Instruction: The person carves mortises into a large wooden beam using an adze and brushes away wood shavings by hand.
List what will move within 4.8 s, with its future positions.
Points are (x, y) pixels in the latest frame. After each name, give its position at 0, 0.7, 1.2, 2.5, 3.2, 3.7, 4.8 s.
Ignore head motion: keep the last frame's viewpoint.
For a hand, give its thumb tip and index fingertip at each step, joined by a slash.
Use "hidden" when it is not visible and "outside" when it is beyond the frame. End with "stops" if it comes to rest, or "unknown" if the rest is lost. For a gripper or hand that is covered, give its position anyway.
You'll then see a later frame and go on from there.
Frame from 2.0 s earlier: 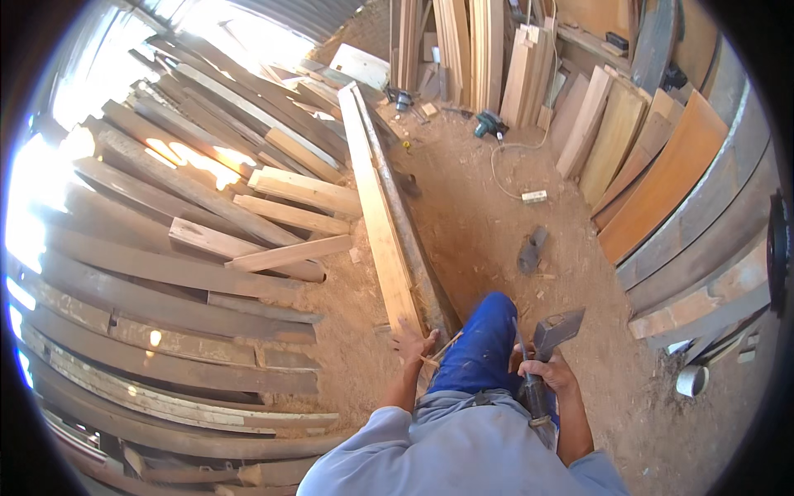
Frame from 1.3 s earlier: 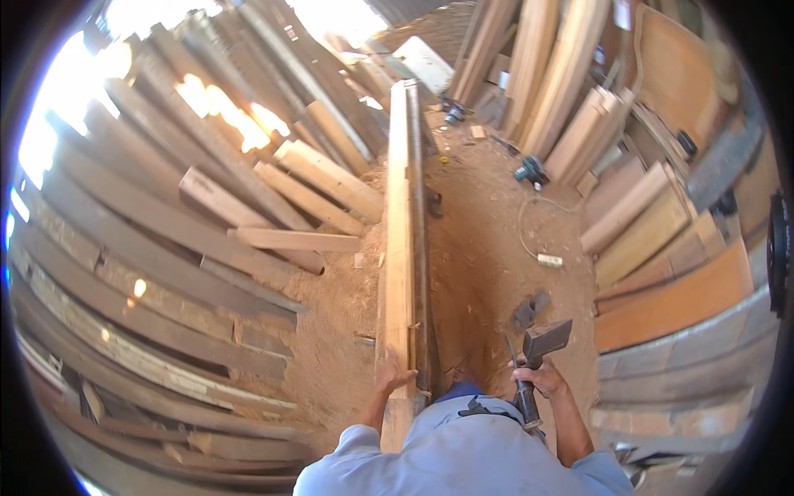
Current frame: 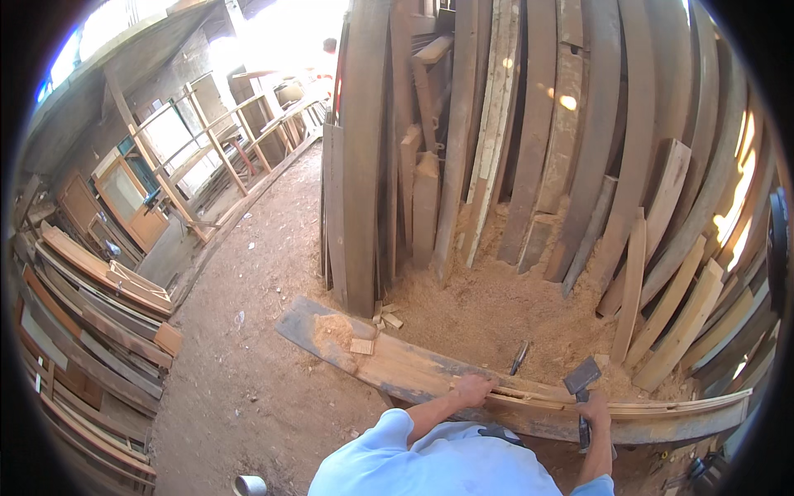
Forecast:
long pale grooved wooden beam with mortises: (573, 403) (550, 407) (542, 405) (616, 425) (606, 424) (603, 405) (603, 405)
dark-handled hatchet (adze): (582, 389) (558, 391) (563, 393) outside (463, 478) (477, 479) (493, 444)
chisel with worn wooden handle: (583, 428) (563, 429) (558, 435) outside (439, 448) (447, 442) (576, 401)
left hand: (484, 399)/(491, 387) (454, 393)/(467, 379) (436, 390)/(449, 381) (496, 409)/(526, 400) (498, 410)/(524, 404) (458, 439)/(473, 455) (577, 416)/(586, 406)
right hand: (583, 406)/(586, 401) (557, 408)/(565, 403) (558, 409)/(564, 404) outside (457, 464)/(464, 464) (472, 462)/(478, 463) (495, 416)/(497, 427)

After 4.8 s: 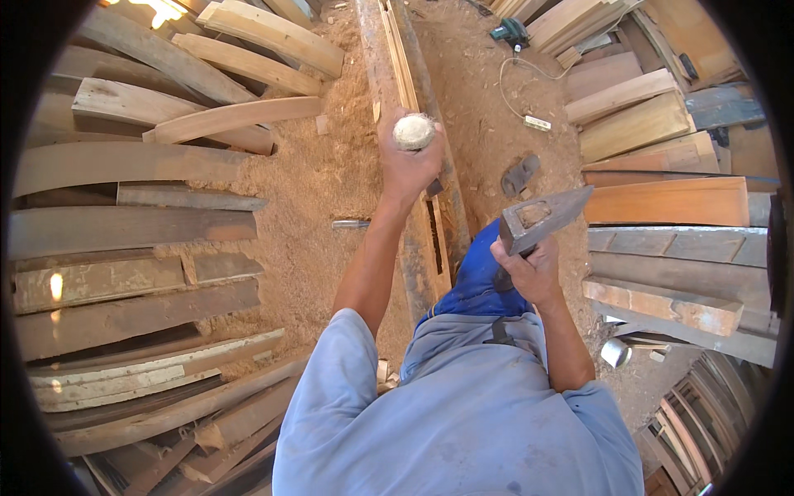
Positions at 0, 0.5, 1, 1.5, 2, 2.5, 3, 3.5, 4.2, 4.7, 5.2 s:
dark-handled hatchet (adze): (531, 232) (526, 234) (525, 231) (480, 122) (478, 112) (490, 102) (473, 120) (455, 129) (452, 120) (448, 123) (500, 89)
chisel with worn wooden handle: (416, 139) (416, 144) (417, 149) (422, 156) (416, 165) (413, 166) (423, 174) (421, 170) (413, 160) (403, 162) (408, 138)
left hand: (437, 128)/(419, 121) (434, 133)/(427, 128) (436, 141)/(430, 134) (448, 150)/(442, 132) (444, 161)/(435, 143) (442, 158)/(431, 134) (447, 169)/(438, 149) (446, 168)/(419, 136) (434, 151)/(429, 144) (422, 149)/(421, 134) (435, 132)/(422, 126)
right hand: (493, 249)/(502, 237) (488, 253)/(496, 240) (487, 245)/(496, 241) (487, 148)/(498, 127) (489, 145)/(490, 114) (486, 151)/(499, 129) (482, 151)/(488, 128) (486, 141)/(480, 115) (486, 129)/(473, 106) (483, 143)/(475, 124) (492, 131)/(498, 103)

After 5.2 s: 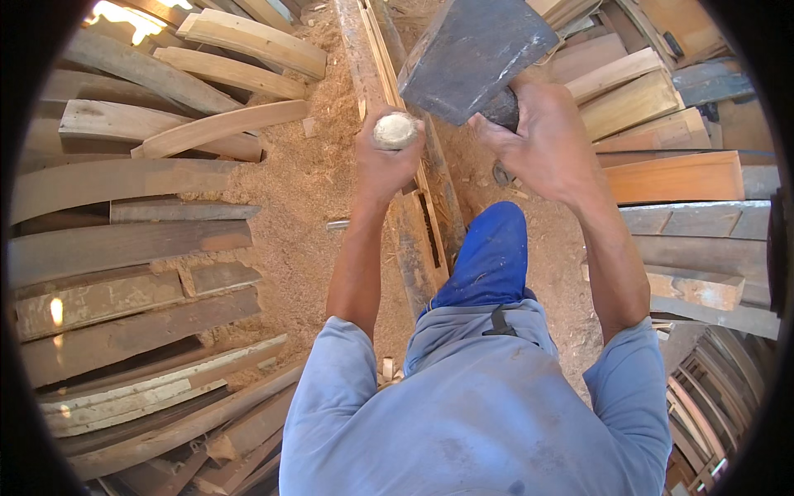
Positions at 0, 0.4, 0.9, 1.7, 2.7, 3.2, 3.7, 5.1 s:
dark-handled hatchet (adze): (484, 77) (459, 106) (479, 82) (481, 123) (472, 237) (461, 215) (461, 215) (472, 237)
chisel with worn wooden handle: (396, 134) (403, 144) (423, 148) (424, 153) (385, 198) (410, 211) (410, 204) (386, 151)
left hand: (423, 126)/(409, 120) (429, 137)/(418, 118) (440, 146)/(431, 126) (450, 153)/(445, 132) (406, 193)/(388, 178) (432, 185)/(423, 191) (429, 177)/(418, 179) (410, 145)/(396, 142)
right hand: (479, 120)/(484, 91) (471, 134)/(474, 107) (482, 118)/(490, 95) (482, 165)/(485, 144) (448, 226)/(458, 202) (430, 267)/(438, 257) (429, 259)/(435, 249) (444, 208)/(458, 197)

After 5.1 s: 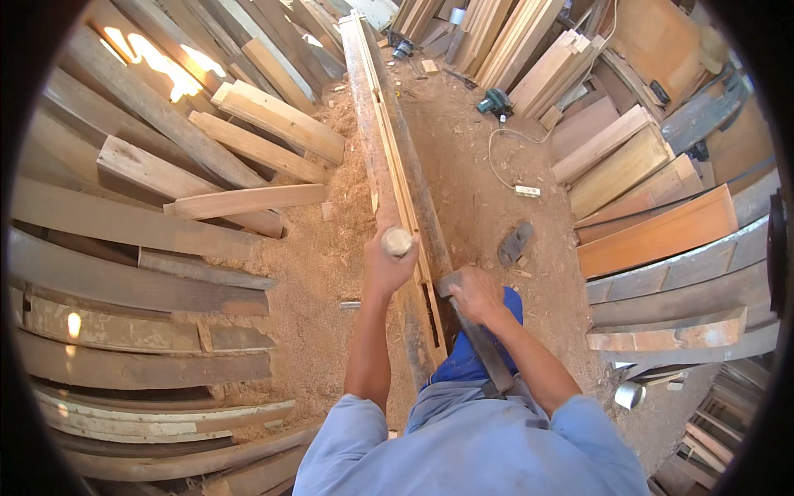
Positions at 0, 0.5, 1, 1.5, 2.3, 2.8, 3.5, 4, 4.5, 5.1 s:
long pale grooved wooden beam with mortises: (401, 186) (401, 186) (401, 186) (401, 186) (401, 186) (376, 120) (402, 134) (402, 127) (385, 122) (376, 45)
dark-handled hatchet (adze): (471, 320) (477, 312) (562, 299) (561, 276) (495, 99) (487, 91) (473, 99) (470, 103) (443, 75) (423, 58)
chisel with worn wooden handle: (397, 244) (415, 286) (398, 295) (391, 272) (501, 118) (495, 102) (480, 108) (478, 112) (451, 84) (430, 52)
left hand: (417, 239)/(406, 237) (433, 291)/(416, 284) (416, 298)/(402, 299) (406, 275)/(393, 274) (517, 126)/(527, 103) (400, 117)/(377, 107) (415, 146)/(396, 134) (419, 145)/(399, 132) (400, 137)/(375, 131) (436, 54)/(424, 43)
right hand: (448, 294)/(461, 283) (462, 313)/(463, 309) (551, 309)/(552, 301) (559, 296)/(557, 296) (502, 108)/(494, 115) (481, 97)/(478, 103) (468, 106)/(466, 111) (466, 110)/(465, 114) (435, 81)/(436, 87) (417, 61)/(417, 69)

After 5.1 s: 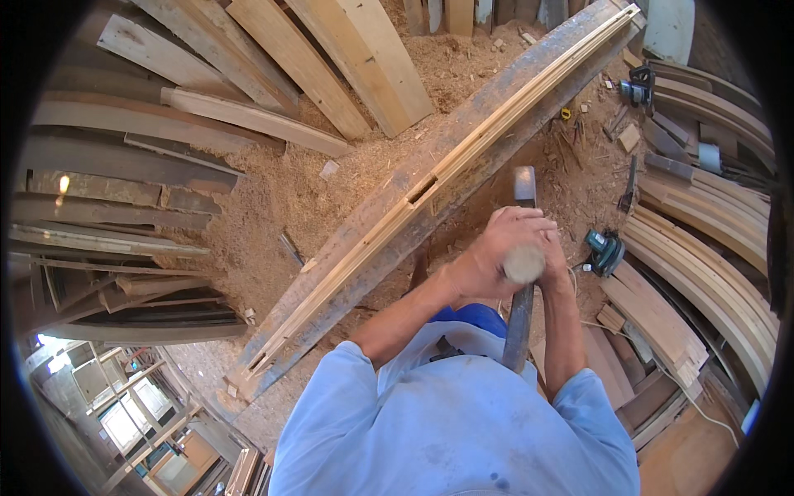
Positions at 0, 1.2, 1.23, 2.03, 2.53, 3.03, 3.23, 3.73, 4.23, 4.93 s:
dark-handled hatchet (adze): (524, 236) (657, 194) (657, 194) (655, 173) (522, 80) (541, 83) (498, 108) (509, 72) (491, 104) (544, 79)
chisel with worn wooden handle: (522, 263) (440, 115) (440, 115) (429, 119) (427, 125) (419, 132) (419, 134) (425, 126) (417, 124) (416, 124)
left hand: (526, 272)/(545, 244) (475, 105)/(457, 106) (474, 104)/(457, 106) (461, 102)/(445, 105) (459, 115)/(444, 111) (452, 116)/(435, 117) (453, 121)/(436, 120) (456, 121)/(441, 114) (457, 119)/(444, 113) (448, 107)/(435, 114)
right hand: (523, 217)/(513, 218) (641, 190)/(634, 140) (641, 190)/(634, 140) (619, 164)/(611, 127) (519, 111)/(530, 92) (518, 115)/(525, 95) (507, 126)/(519, 118) (514, 110)/(525, 100) (508, 130)/(519, 118) (531, 117)/(540, 102)

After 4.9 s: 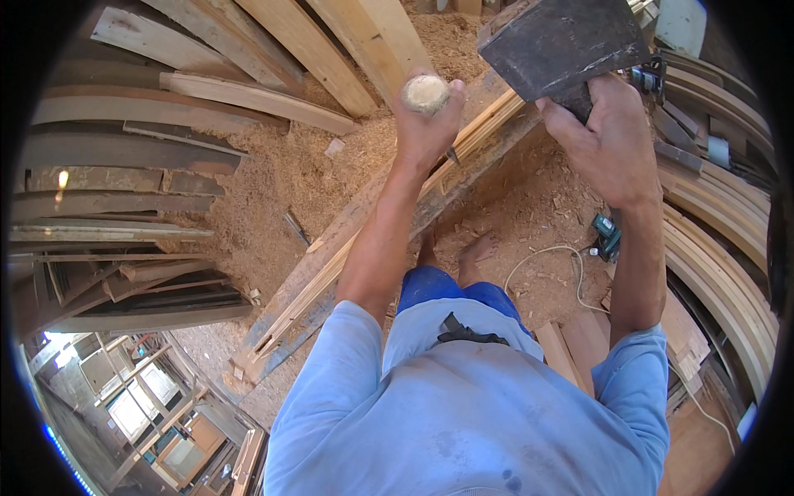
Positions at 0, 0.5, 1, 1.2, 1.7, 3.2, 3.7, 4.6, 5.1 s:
long pale grooved wooden beam with mortises: (448, 165) (448, 165) (448, 165) (448, 165) (448, 165) (448, 165) (378, 222) (336, 247) (359, 267)
dark-handled hatchet (adze): (566, 62) (531, 68) (509, 74) (490, 79) (489, 91) (559, 252) (543, 274) (478, 313) (477, 316)
chisel with worn wooden handle: (428, 102) (417, 116) (413, 124) (408, 124) (415, 115) (550, 301) (551, 299) (469, 320) hidden
left hand: (461, 85)/(447, 92) (451, 100)/(434, 103) (446, 109)/(431, 108) (445, 113)/(430, 104) (452, 104)/(437, 94) (550, 294)/(580, 285) (356, 266)/(331, 244) (356, 243)/(329, 218) (374, 254)/(374, 247)
right hand: (552, 100)/(560, 85) (527, 109)/(531, 88) (515, 114)/(523, 98) (511, 113)/(516, 96) (507, 119)/(520, 108) (550, 253)/(543, 248) (528, 277)/(532, 276) (474, 330)/(485, 326) (468, 335)/(480, 323)

